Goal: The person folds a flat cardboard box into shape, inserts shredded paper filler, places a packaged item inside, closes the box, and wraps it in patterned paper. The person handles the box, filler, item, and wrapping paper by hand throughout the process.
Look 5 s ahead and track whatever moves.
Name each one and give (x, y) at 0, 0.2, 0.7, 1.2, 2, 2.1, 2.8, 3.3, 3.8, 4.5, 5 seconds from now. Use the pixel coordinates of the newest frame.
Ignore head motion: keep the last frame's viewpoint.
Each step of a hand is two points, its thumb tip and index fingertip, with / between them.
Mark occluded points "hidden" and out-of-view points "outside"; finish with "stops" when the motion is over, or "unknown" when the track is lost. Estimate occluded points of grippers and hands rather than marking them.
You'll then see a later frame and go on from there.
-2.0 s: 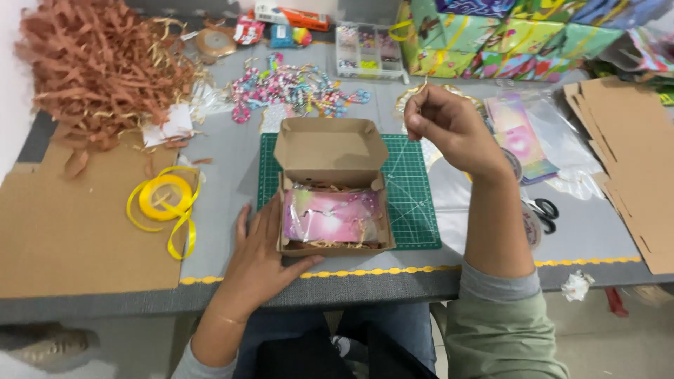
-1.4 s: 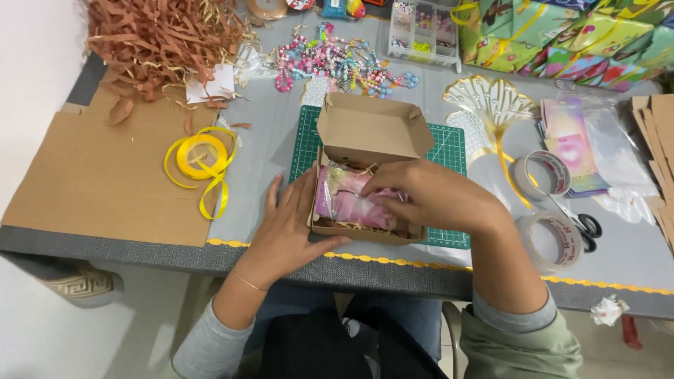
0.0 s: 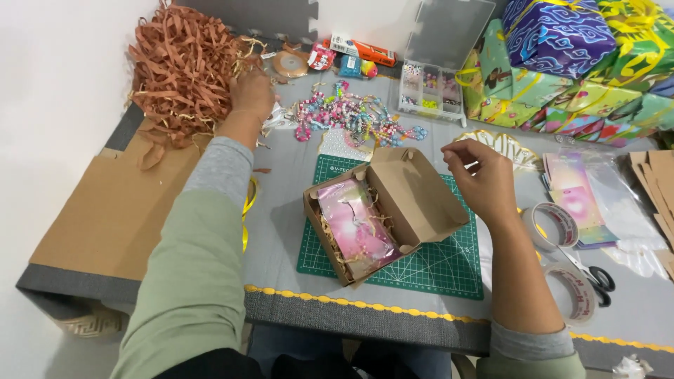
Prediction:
brown cardboard box: (379, 217) (379, 217) (379, 217) (379, 217) (379, 217) (379, 217) (390, 208) (388, 216) (386, 217) (384, 222) (375, 228)
small bunch of shredded paper: hidden (258, 70) (308, 64) (385, 213) hidden hidden (388, 228) (388, 228) (388, 228) (388, 228) hidden
pink item in clear packaging: (356, 225) (356, 225) (356, 225) (356, 225) (343, 196) (343, 194) (377, 249) (377, 249) (377, 249) (377, 249) hidden
left hand: (278, 96)/(265, 85) (277, 86)/(283, 90) (313, 60)/(313, 55) (376, 211)/(400, 204) (398, 251)/(400, 244) (395, 240)/(398, 233) (333, 241)/(329, 229) (352, 221)/(325, 192) (339, 201)/(343, 194) (331, 209)/(340, 205) (329, 238)/(347, 209)
right hand: (450, 154)/(444, 154) (449, 155)/(442, 154) (449, 157)/(445, 155) (452, 158)/(449, 151) (446, 162)/(442, 154) (446, 163)/(443, 155) (456, 156)/(456, 142) (445, 217)/(449, 180) (451, 220)/(445, 205) (451, 228)/(447, 217) (466, 264)/(453, 236)

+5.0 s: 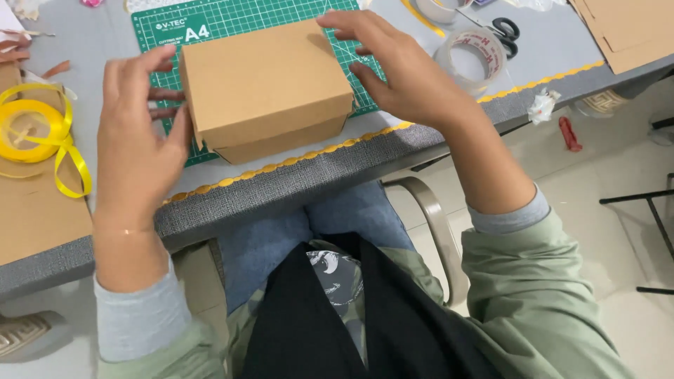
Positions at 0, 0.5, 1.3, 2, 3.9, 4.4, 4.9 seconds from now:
left hand: (184, 105)/(175, 50) (220, 164)/(203, 125) (231, 163)/(222, 142) (242, 163)/(201, 112) unknown
right hand: (359, 62)/(325, 26) (337, 125)/(330, 73) (339, 133)/(339, 95) (337, 132)/(372, 76) outside unknown

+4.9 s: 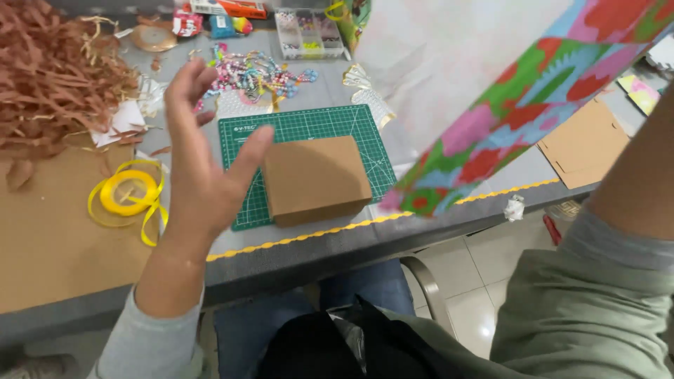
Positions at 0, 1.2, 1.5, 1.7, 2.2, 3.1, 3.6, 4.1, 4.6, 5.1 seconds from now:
brown cardboard box: (315, 179) (373, 154) (389, 145) (389, 145) (389, 145) (389, 145) (389, 145) (389, 145) (421, 129) (339, 167)
colorful patterned wrapping paper: hidden (188, 195) (219, 190) (221, 184) (214, 175) (175, 197) (201, 209) (201, 205) (232, 212) (252, 205)
left hand: (263, 132)/(203, 68) (23, 211)/(36, 185) (79, 200)/(97, 179) (82, 199)/(104, 174) (76, 214)/(108, 185) (31, 281)/outside (290, 245)/(279, 211) (340, 263)/(338, 215) (361, 260)/(361, 216) (339, 265)/(320, 223)

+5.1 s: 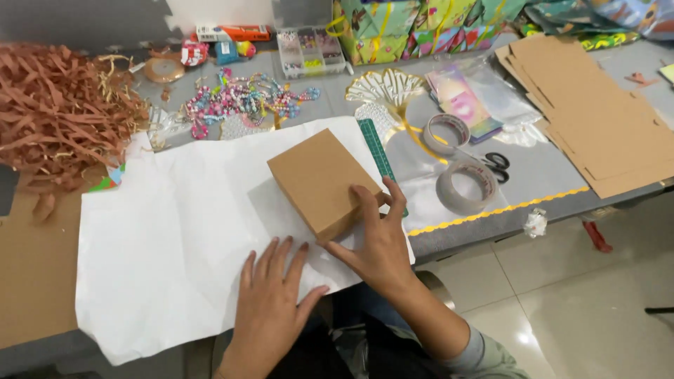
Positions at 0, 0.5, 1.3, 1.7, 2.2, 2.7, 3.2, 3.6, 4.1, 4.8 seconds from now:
brown cardboard box: (324, 184) (319, 189) (342, 187) (349, 182) (355, 182) (355, 182) (334, 217) (325, 214) (325, 214) (312, 227)
colorful patterned wrapping paper: (232, 237) (240, 237) (247, 234) (260, 227) (263, 226) (264, 226) (260, 193) (253, 184) (254, 185) (273, 193)
left hand: (330, 291)/(306, 248) (321, 242)/(286, 194) (338, 229)/(321, 189) (345, 223)/(327, 186) (352, 219)/(332, 185) (351, 220)/(332, 187) (302, 233)/(310, 199) (345, 329)/(329, 298) (312, 316)/(309, 320) (152, 132)/(135, 126)
right hand: (322, 248)/(356, 192) (400, 176)/(388, 165) (380, 177)/(372, 168) (373, 174)/(368, 162) (377, 174)/(375, 165) (382, 169)/(373, 168) (373, 277)/(366, 228) (403, 192)/(389, 179) (408, 168)/(397, 184) (348, 272)/(340, 239)

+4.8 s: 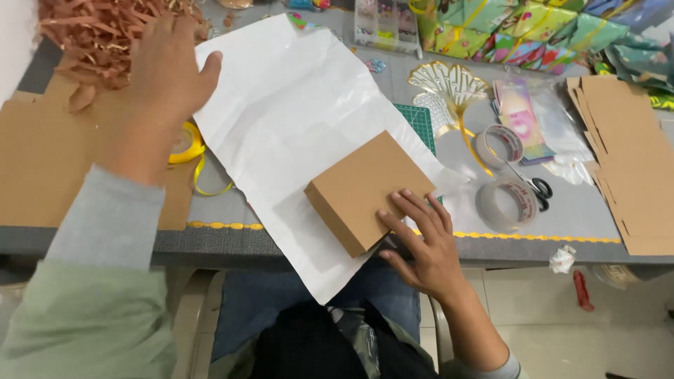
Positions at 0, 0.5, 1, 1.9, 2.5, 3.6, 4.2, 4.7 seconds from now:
brown cardboard box: (369, 193) (370, 191) (381, 198) hidden hidden hidden hidden hidden
colorful patterned wrapping paper: (311, 153) (307, 134) (364, 161) (423, 231) (412, 226) (386, 227) (373, 194) (360, 191)
left hand: (216, 51)/(200, 39) outside (464, 55)/(463, 45) (421, 208)/(427, 160) (401, 229)/(423, 187) (397, 194)/(395, 139) (364, 175)/(345, 146) (278, 182)/(327, 167)
right hand: (380, 250)/(381, 215) (369, 257)/(380, 215) (375, 246)/(375, 213) (526, 212)/(517, 196) (563, 99)/(511, 113) (406, 254)/(411, 244) (405, 222)/(414, 217) (413, 198)/(408, 176)

